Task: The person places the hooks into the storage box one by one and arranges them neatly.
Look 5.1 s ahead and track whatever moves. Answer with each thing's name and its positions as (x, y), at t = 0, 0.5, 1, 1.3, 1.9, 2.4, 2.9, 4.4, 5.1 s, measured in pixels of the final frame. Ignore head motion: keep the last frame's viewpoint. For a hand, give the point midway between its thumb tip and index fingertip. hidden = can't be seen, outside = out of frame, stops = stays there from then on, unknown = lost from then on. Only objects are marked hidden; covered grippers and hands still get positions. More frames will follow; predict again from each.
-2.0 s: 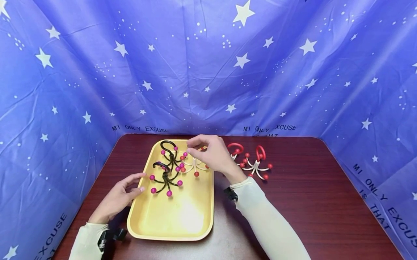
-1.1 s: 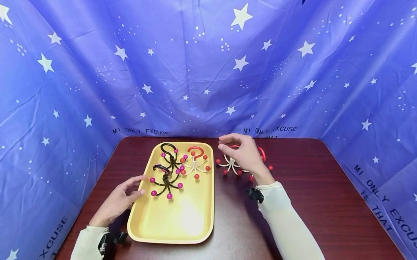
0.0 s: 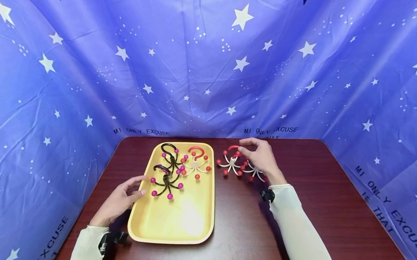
red and white multi-prong hook: (232, 162) (232, 162) (232, 161) (231, 161) (232, 159) (234, 157) (233, 156) (207, 166) (193, 177)
right hand: (242, 146) (240, 148) (238, 148) (238, 147) (241, 143) (242, 141) (243, 139) (213, 147) (197, 158)

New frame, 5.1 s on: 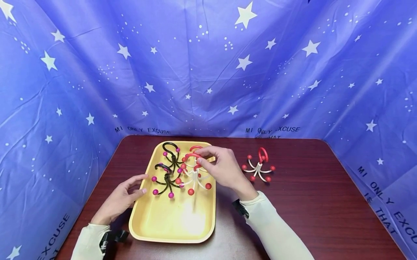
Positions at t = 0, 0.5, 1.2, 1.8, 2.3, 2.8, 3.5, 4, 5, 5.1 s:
right hand: (198, 157) (197, 163) (197, 168) (199, 169) (201, 168) (205, 165) (220, 157) (237, 153) (265, 148) (267, 148)

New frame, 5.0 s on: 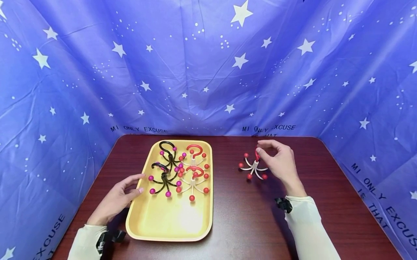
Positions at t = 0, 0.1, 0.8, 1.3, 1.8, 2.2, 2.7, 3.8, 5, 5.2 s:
red and white multi-prong hook: (255, 165) (255, 165) (254, 165) (255, 164) (255, 165) (255, 164) (252, 164) (244, 171) (219, 184) (215, 187)
right hand: (262, 146) (263, 146) (264, 150) (264, 150) (265, 150) (265, 149) (262, 148) (250, 152) (220, 166) (215, 168)

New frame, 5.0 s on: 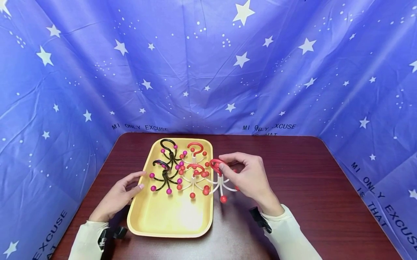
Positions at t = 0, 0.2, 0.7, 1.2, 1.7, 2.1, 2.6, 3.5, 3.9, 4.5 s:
red and white multi-prong hook: (220, 181) (216, 183) (204, 191) (190, 195) (180, 198) (171, 202) (164, 205) stops
right hand: (221, 163) (216, 166) (203, 172) (189, 177) (178, 180) (166, 185) (155, 187) (160, 192) (163, 187) (197, 169)

